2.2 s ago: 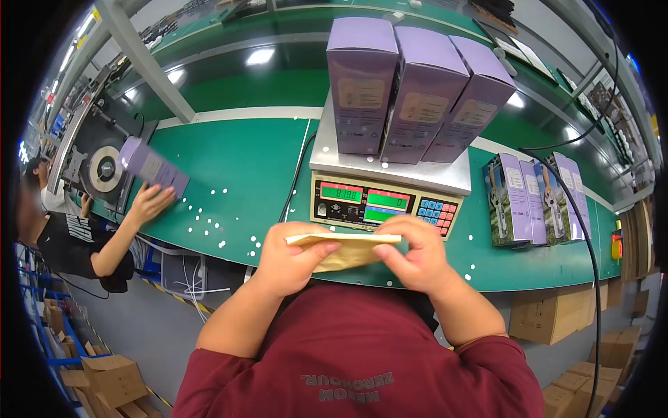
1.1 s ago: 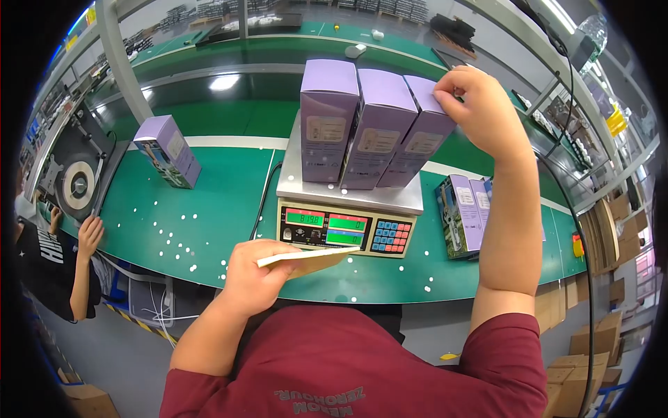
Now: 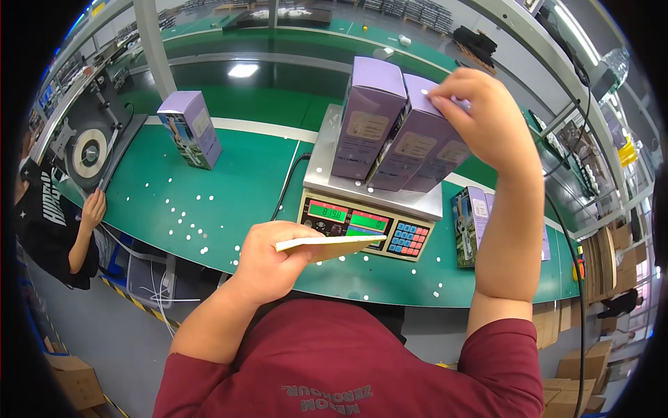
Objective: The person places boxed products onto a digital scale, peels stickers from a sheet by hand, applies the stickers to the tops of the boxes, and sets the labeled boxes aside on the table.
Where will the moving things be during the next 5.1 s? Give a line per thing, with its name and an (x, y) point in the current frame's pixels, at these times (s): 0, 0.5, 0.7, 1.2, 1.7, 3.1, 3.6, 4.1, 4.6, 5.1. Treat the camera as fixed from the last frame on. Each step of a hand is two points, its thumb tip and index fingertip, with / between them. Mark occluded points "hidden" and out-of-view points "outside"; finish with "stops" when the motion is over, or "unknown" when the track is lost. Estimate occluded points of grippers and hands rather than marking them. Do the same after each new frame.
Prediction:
yellow sticker sheet: (330, 246) (317, 242) (323, 245) (322, 268) (332, 282) (383, 307) (376, 301) (380, 299) (364, 305) (331, 299)
purple product box: (368, 118) (368, 118) (368, 118) (368, 118) (368, 118) (368, 118) (368, 118) (368, 118) (492, 208) (506, 221)
purple product box: (411, 136) (411, 136) (411, 136) (411, 136) (456, 156) (499, 219) (521, 221) (534, 225) stops
purple product box: (444, 155) (444, 155) (444, 155) (444, 155) (492, 178) (521, 225) (536, 227) (548, 231) stops
purple product box: (467, 227) (467, 227) (467, 227) (467, 227) (467, 227) (487, 245) (509, 247) (534, 244) hidden hidden
purple product box: (524, 224) (524, 224) (524, 224) (524, 224) (524, 224) (542, 229) (553, 234) (559, 236) stops
purple product box: (536, 223) (536, 223) (536, 223) hidden hidden (562, 233) (567, 239) stops
left hand: (314, 249)/(319, 243) (312, 243)/(316, 237) (308, 247)/(313, 241) (305, 272)/(311, 265) (319, 283)/(323, 277) (372, 306)/(382, 307) (369, 297)/(377, 298) (369, 298)/(376, 298) (354, 302)/(361, 303) (316, 296)/(322, 296)
right hand: (448, 101)/(448, 96) (369, 235)/(370, 229) (380, 200)/(383, 194) (428, 96)/(422, 59) (479, 161)/(467, 95) (479, 225)/(465, 210) (504, 217)/(499, 205) (381, 162)/(434, 100) (499, 201)/(495, 188) (412, 225)/(415, 203)

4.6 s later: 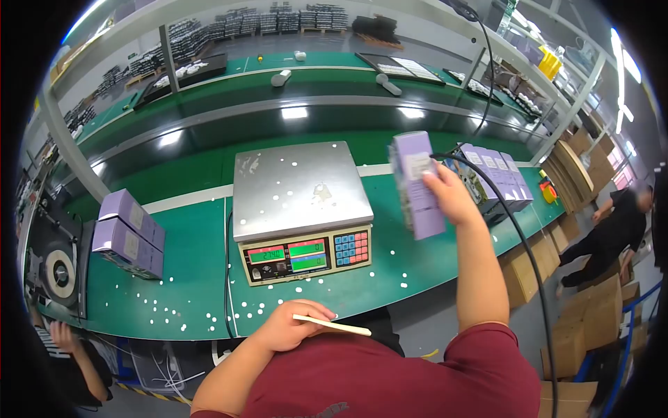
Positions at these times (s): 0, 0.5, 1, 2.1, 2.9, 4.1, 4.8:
yellow sticker sheet: (332, 325) (296, 331) (148, 265) (250, 253) (235, 268) (250, 305) (236, 308)
purple product box: (417, 185) (414, 202) stops
purple product box: (134, 216) (134, 216) (126, 210) (313, 156) stops
purple product box: (127, 249) (127, 249) (118, 241) (269, 167) stops
left hand: (322, 325)/(328, 324) (283, 334)/(287, 332) (140, 272)/(138, 262) (236, 257)/(242, 254) (216, 270)/(221, 265) (238, 309)/(242, 305) (235, 308)/(238, 301)
right hand: (423, 175)/(416, 164) (337, 239)/(331, 218) (127, 188)/(128, 201) (321, 227)/(313, 211) (328, 115)/(325, 112) (269, 171)/(271, 164) (287, 285)/(287, 281)

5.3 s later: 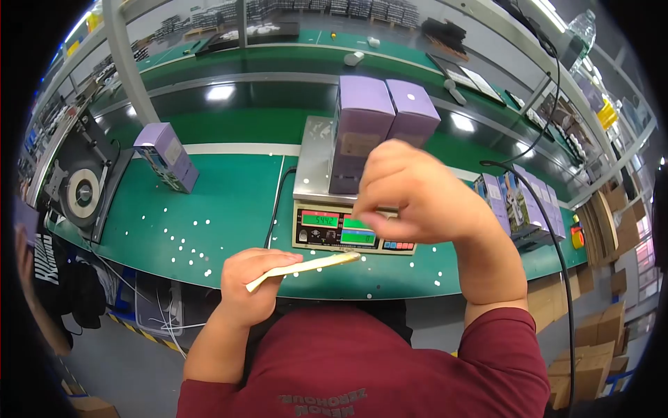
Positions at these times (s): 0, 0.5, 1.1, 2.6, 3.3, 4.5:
yellow sticker sheet: (305, 268) (324, 293) (322, 296) (329, 294) (330, 297) (159, 210)
purple product box: (493, 203) (493, 203) (493, 203) (542, 211) stops
purple product box: (411, 117) (411, 117) (450, 151) (526, 215) stops
purple product box: (361, 132) (361, 132) (361, 132) (361, 132) (462, 165) (489, 213)
purple product box: hidden (157, 179) (157, 179) (157, 179) (157, 179) (143, 172)
purple product box: hidden hidden hidden hidden (127, 240) (128, 197)
left hand: (287, 266)/(292, 262) (306, 293)/(316, 287) (309, 294)/(316, 291) (313, 288)/(315, 284) (314, 295)/(323, 289) (146, 218)/(127, 210)
right hand: (372, 218)/(369, 216) (397, 101)/(388, 82) (446, 177)/(455, 151) (503, 189)/(506, 184) (472, 156)/(466, 140) (156, 136)/(162, 143)

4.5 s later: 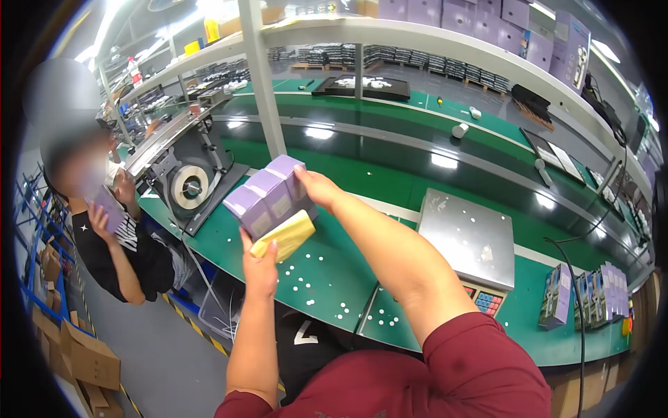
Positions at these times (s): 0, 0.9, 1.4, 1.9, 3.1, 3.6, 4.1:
yellow sticker sheet: (284, 236) (453, 255) (448, 286) (446, 297) (425, 328) (422, 340) (422, 340)
purple product box: (291, 183) (518, 227) stops
purple product box: (271, 196) (488, 219) stops
purple product box: (250, 212) (456, 212) stops
left hand: (271, 239)/(248, 224) (440, 253)/(445, 247) (435, 290)/(444, 287) (435, 300)/(439, 298) (413, 331)/(411, 327) (411, 339)/(411, 336) (411, 339)/(410, 335)
right hand: (292, 169)/(291, 175) (535, 257)/(544, 244) (493, 287)/(501, 278) (506, 282)/(511, 282) (574, 391)/(572, 392) (545, 200)/(537, 193) (547, 203)/(544, 197)

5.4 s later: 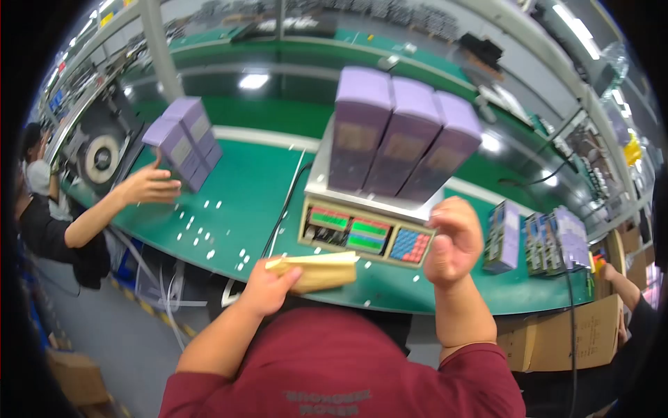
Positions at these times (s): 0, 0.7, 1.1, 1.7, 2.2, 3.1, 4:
yellow sticker sheet: (315, 271) (317, 267) (326, 267) (338, 269) (341, 274) (338, 276) (335, 271)
left hand: (298, 272)/(301, 267) (304, 273)/(303, 263) (319, 272)/(317, 240) (342, 269)/(341, 264) (342, 274)/(338, 273) (337, 273)/(331, 270) (315, 265)/(310, 265)
right hand: (439, 238)/(443, 206) (350, 267)/(351, 261) (351, 266)/(352, 262) (351, 268)/(352, 264) (353, 267)/(354, 266) (356, 262)/(356, 263) (361, 252)/(362, 254)

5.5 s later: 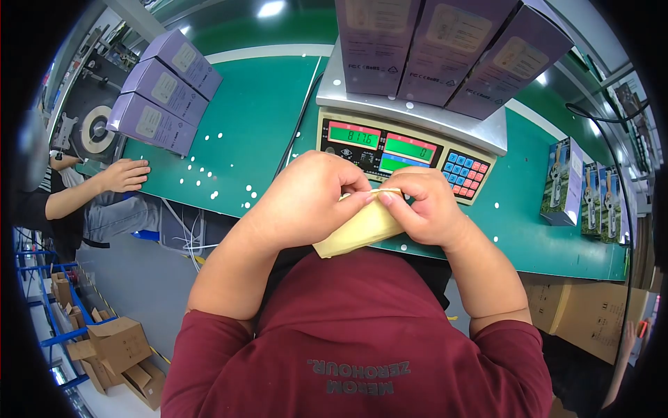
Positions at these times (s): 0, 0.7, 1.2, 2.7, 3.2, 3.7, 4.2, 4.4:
yellow sticker sheet: (360, 224) (358, 202) (363, 202) (355, 214) (383, 233) (365, 220) (377, 226) (383, 226)
left hand: (369, 197)/(363, 195) (328, 190)/(328, 191) (317, 179)/(327, 181) (348, 205)/(353, 198) (350, 219)/(352, 210) (355, 201)/(354, 192) (343, 212)/(346, 202) (341, 211)/(344, 202)
right hand: (383, 198)/(381, 199) (396, 179)/(393, 181) (406, 172)/(400, 175) (382, 191)/(372, 187) (553, 5)/outside (419, 191)/(399, 178) outside outside

